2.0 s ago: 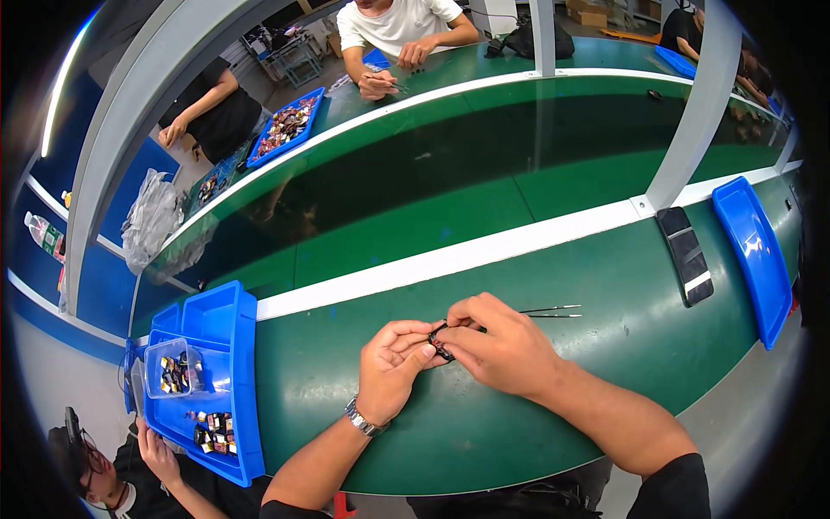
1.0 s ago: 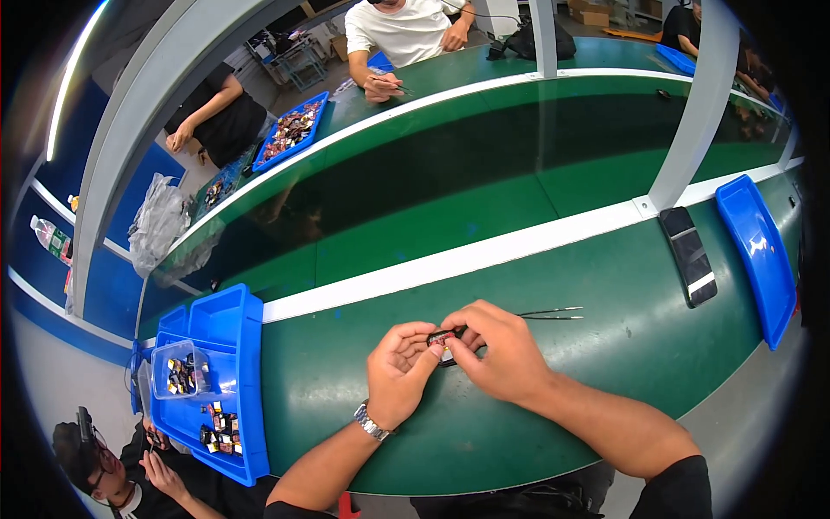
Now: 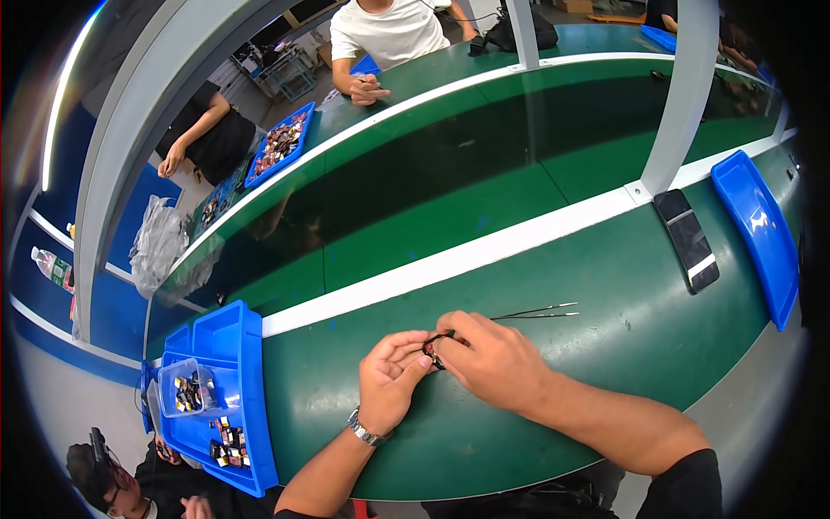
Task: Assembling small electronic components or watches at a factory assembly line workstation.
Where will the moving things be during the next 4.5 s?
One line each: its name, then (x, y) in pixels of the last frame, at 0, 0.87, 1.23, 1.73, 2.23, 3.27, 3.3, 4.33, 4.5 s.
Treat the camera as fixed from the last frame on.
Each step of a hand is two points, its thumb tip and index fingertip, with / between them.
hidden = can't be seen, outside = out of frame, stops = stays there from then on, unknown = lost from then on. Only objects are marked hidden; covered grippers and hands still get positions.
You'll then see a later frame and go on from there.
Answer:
black watch case with red circuit board: (437, 350) (444, 350) (437, 354) (430, 353) (429, 358) (444, 347) (444, 346) (513, 165) (513, 165)
left hand: (427, 359)/(424, 334) (424, 354)/(426, 334) (420, 354)/(423, 337) (420, 353)/(423, 332) (420, 352)/(423, 335) (431, 352)/(432, 327) (431, 352)/(432, 326) (405, 328)/(409, 315) (390, 321)/(394, 310)
right hand: (446, 353)/(451, 348) (441, 350)/(445, 337) (437, 356)/(441, 344) (439, 367)/(422, 340) (437, 374)/(422, 344) (450, 339)/(441, 326) (450, 339)/(440, 326) (530, 194)/(528, 184) (572, 272)/(569, 263)

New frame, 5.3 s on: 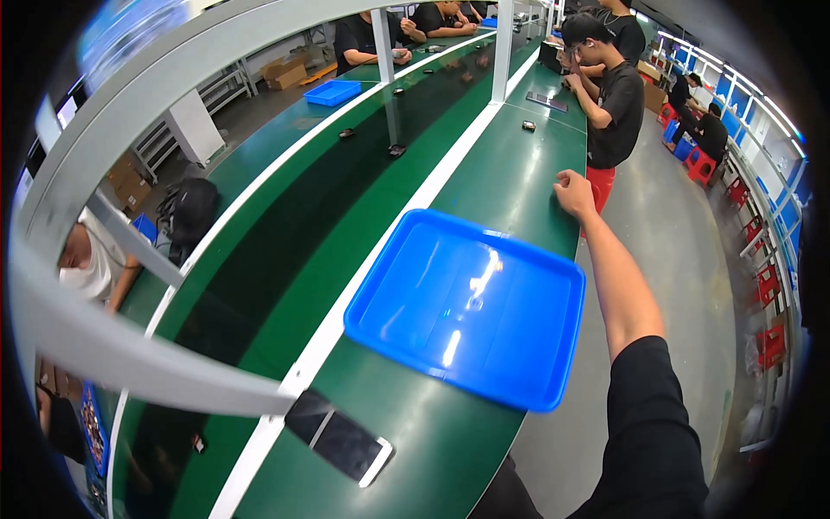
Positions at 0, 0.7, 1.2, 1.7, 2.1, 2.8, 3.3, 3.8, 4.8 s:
black watch case with red circuit board: (528, 126) (485, 206) (394, 358) outside outside outside outside outside outside
black watch case with red board and white battery: outside outside outside outside outside outside (186, 490) (186, 443) (186, 443)
left hand: outside outside outside outside outside outside outside/(172, 515) outside outside
right hand: (557, 185)/(558, 177) (532, 145)/(532, 136) (428, 355)/(396, 324) outside outside outside outside outside outside

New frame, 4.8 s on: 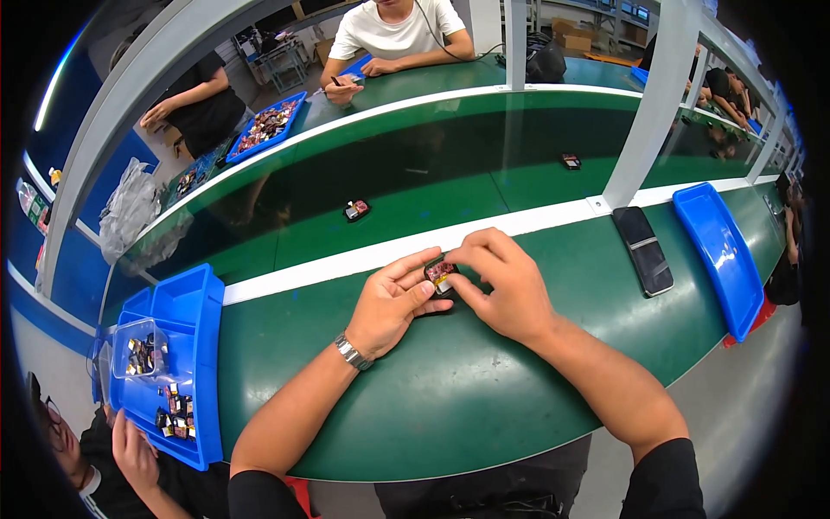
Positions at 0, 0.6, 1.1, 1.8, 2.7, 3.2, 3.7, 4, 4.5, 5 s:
black watch case with red circuit board: (441, 276) (439, 287) (440, 286) (437, 284) (440, 301) (442, 301) (445, 306) (446, 306) (437, 297) (436, 299)
left hand: (431, 284)/(436, 250) (437, 288)/(442, 259) (435, 283)/(440, 255) (427, 288)/(429, 266) (417, 293)/(418, 283) (418, 287)/(422, 283) (428, 293)/(430, 287) (433, 295)/(435, 282) (423, 294)/(422, 279) (424, 294)/(424, 277)
right hand: (458, 274)/(460, 264) (455, 284)/(458, 277) (460, 285)/(455, 279) (459, 295)/(456, 289) (447, 293)/(446, 287) (449, 290)/(448, 285) (452, 299)/(451, 292) (454, 300)/(454, 294) (449, 296)/(450, 290) (446, 298)/(443, 291)

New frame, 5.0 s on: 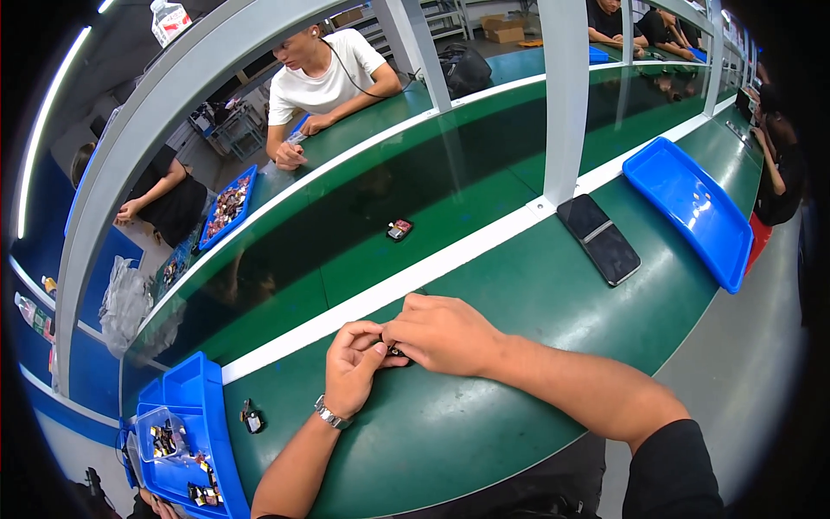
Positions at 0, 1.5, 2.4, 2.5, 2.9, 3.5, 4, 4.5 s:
right hand: (399, 346)/(394, 340) (401, 344)/(379, 321) (394, 351)/(367, 326) (396, 349)/(367, 327) (394, 352)/(363, 326) (391, 349)/(367, 326) (397, 348)/(367, 327) (399, 343)/(392, 337)

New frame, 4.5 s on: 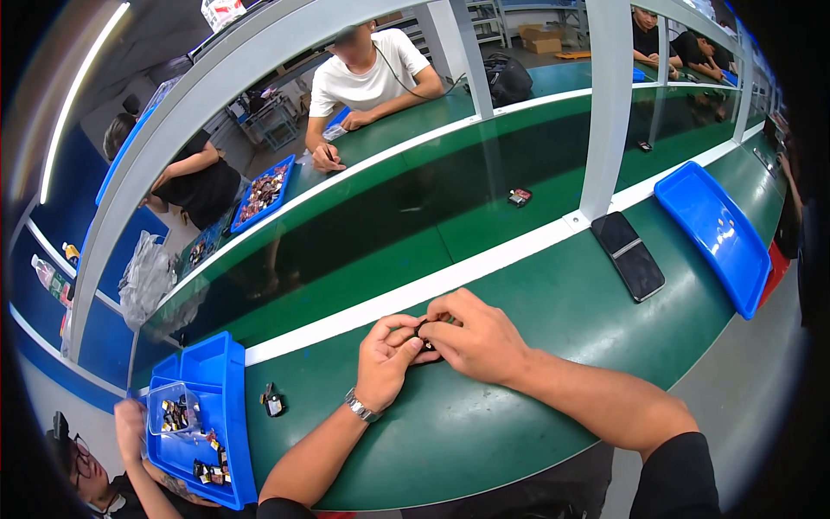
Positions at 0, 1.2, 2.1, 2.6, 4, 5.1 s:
black watch case with red circuit board: (427, 339) (427, 336) (434, 338) (431, 341) (383, 263) (383, 263)
black watch case with grey module: (274, 402) (274, 402) (274, 402) (274, 402) (276, 407) (407, 390)
left hand: (417, 338)/(415, 321) (416, 339)/(417, 321) (420, 335)/(420, 324) (420, 335)/(420, 323) (297, 412)/(286, 381) (426, 402)/(426, 364)
right hand: (435, 338)/(429, 332) (436, 338)/(435, 330) (434, 335)/(435, 327) (431, 331)/(427, 316) (476, 286)/(471, 276) (454, 391)/(439, 392)

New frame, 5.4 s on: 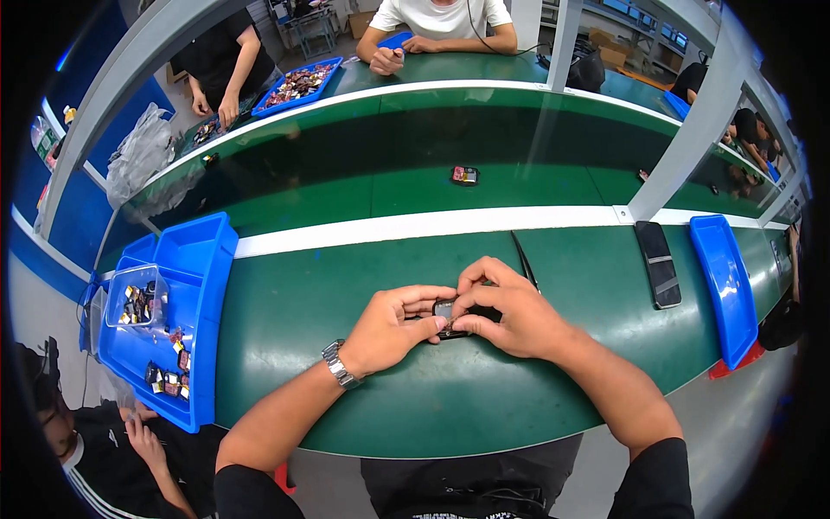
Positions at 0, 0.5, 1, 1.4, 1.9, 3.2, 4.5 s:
black watch case with grey module: (447, 318) (452, 307) (459, 304) (477, 300) (478, 301) (457, 308) (494, 304)
left hand: (442, 322)/(453, 296) (437, 314)/(446, 285) (432, 312)/(437, 288) (428, 315)/(435, 290) (427, 313)/(434, 291) (429, 308)/(439, 288) (420, 313)/(422, 299)
right hand: (458, 331)/(459, 320) (458, 311)/(461, 303) (457, 320)/(457, 312) (452, 320)/(449, 308) (449, 319)/(448, 307) (454, 317)/(443, 288) (449, 323)/(441, 285)

